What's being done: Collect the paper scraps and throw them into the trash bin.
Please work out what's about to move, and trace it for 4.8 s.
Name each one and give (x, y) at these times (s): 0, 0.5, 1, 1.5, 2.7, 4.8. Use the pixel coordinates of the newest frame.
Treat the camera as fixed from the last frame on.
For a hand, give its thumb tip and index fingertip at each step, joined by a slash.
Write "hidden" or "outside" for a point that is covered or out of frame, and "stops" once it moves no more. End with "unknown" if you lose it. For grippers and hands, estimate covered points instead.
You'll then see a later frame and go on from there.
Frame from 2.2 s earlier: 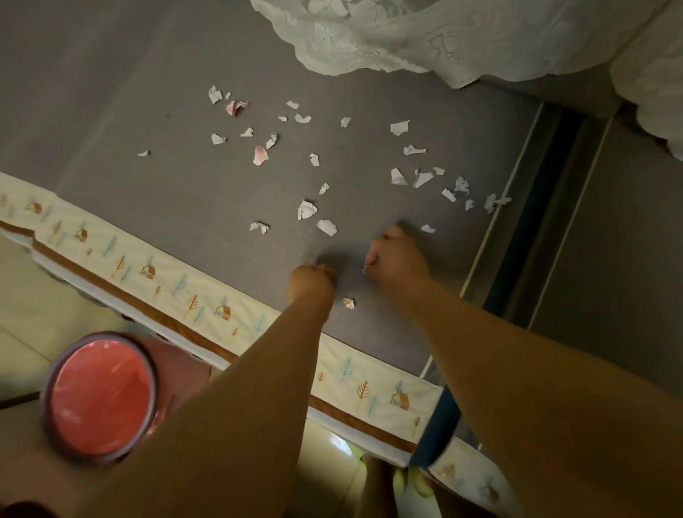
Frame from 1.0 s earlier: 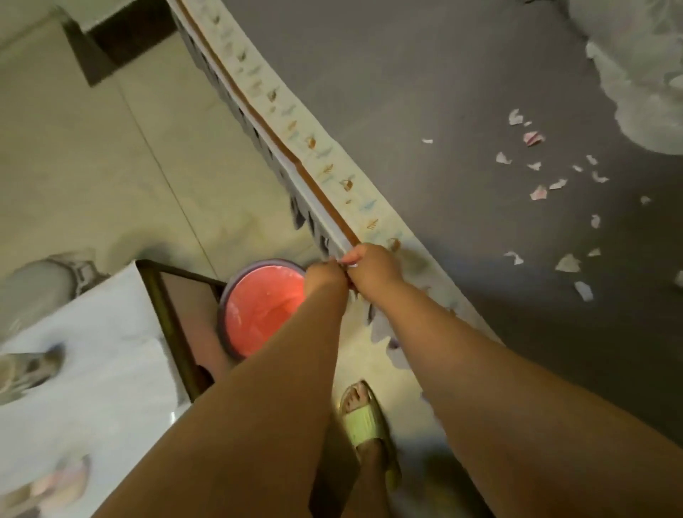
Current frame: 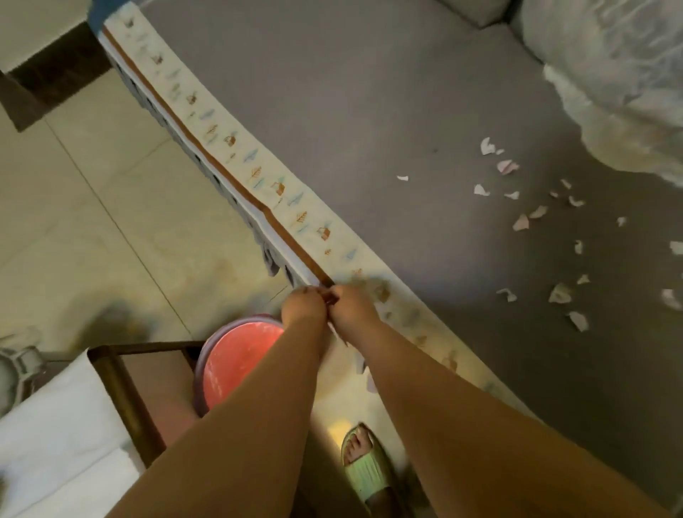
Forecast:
pink and white paper scraps: (507, 167) (507, 167) (507, 167) (507, 167) (507, 167) (493, 158)
bunch of white paper scraps: (560, 294) (559, 294) (558, 294) (582, 278) (604, 213) (537, 160)
left hand: (315, 287)/(316, 284) (514, 277)/(504, 267) (517, 290)/(510, 286) (495, 263)/(490, 259) (552, 211)/(554, 199) (496, 155)/(489, 158)
right hand: (327, 306)/(319, 300) (571, 280)/(555, 272) (572, 293)/(570, 293) (592, 276)/(587, 278) (612, 207)/(608, 211) (537, 156)/(538, 156)

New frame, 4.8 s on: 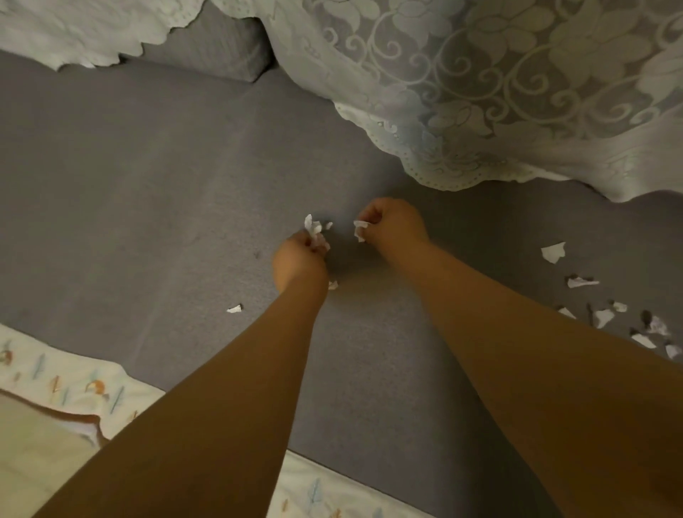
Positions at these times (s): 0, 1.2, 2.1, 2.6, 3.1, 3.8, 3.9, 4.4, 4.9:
pink and white paper scraps: (319, 240) (333, 275) (278, 280) (185, 429) outside hidden hidden hidden hidden
bunch of white paper scraps: (361, 230) (320, 231) (302, 240) (208, 444) outside hidden hidden hidden hidden
left hand: (317, 240)/(316, 241) (320, 277)/(318, 275) (280, 275)/(283, 285) (177, 432)/(187, 435) outside (116, 500)/(128, 503) (138, 441)/(149, 439) (233, 309)/(228, 295) (362, 341)/(360, 340)
right hand: (358, 227)/(361, 224) (327, 223)/(328, 218) (294, 220)/(305, 220) (212, 444)/(206, 452) outside (140, 512)/(143, 506) (162, 450)/(155, 466) (296, 324)/(286, 312) (396, 348)/(386, 334)

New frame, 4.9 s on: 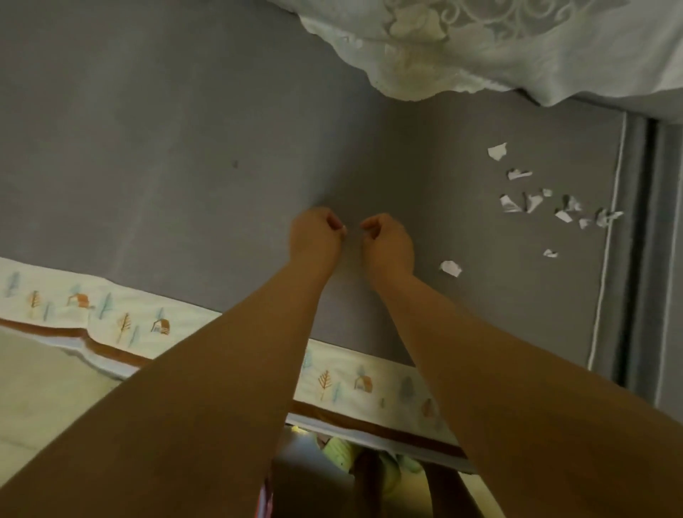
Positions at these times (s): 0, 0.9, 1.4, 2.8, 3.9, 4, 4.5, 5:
bunch of white paper scraps: (521, 203) (521, 203) (521, 203) (531, 197) (509, 207) (508, 210) (501, 201) (500, 175)
bunch of white paper scraps: (450, 268) (555, 239) (559, 243) (585, 223) (532, 201) (530, 203) (565, 190) (560, 209)
left hand: (342, 228)/(340, 229) (509, 231)/(509, 235) (539, 225)/(534, 227) (528, 188)/(524, 189) (514, 209)/(504, 187) (510, 206)/(502, 182) (498, 199)/(498, 201) (502, 173)/(494, 171)
right hand: (371, 233)/(362, 224) (563, 238)/(554, 235) (565, 236)/(552, 246) (588, 221)/(580, 223) (538, 193)/(538, 187) (538, 190)/(534, 188) (563, 185)/(569, 182) (561, 202)/(561, 201)

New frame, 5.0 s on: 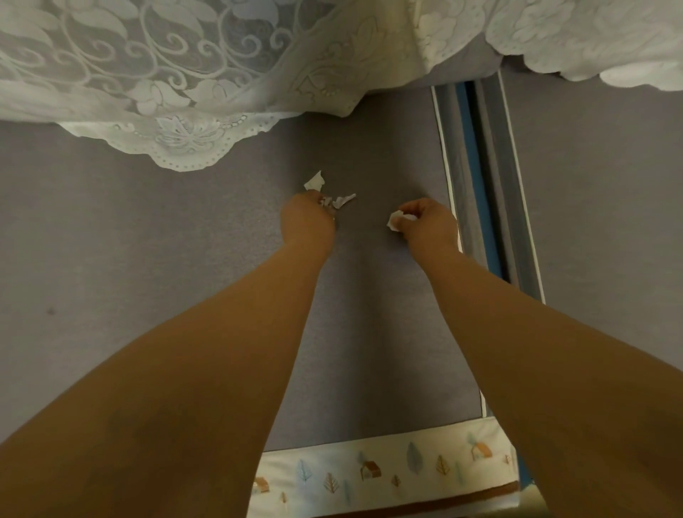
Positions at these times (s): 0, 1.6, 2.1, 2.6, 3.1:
bunch of white paper scraps: (329, 205) (273, 192) (247, 231) (80, 480) outside
bunch of white paper scraps: (398, 220) (317, 186) (267, 233) (109, 449) outside
left hand: (324, 207)/(322, 204) (274, 193)/(270, 196) (252, 229)/(253, 236) (92, 469)/(97, 466) outside
right hand: (396, 212)/(398, 209) (314, 186)/(325, 174) (263, 243)/(260, 247) (102, 476)/(123, 465) outside

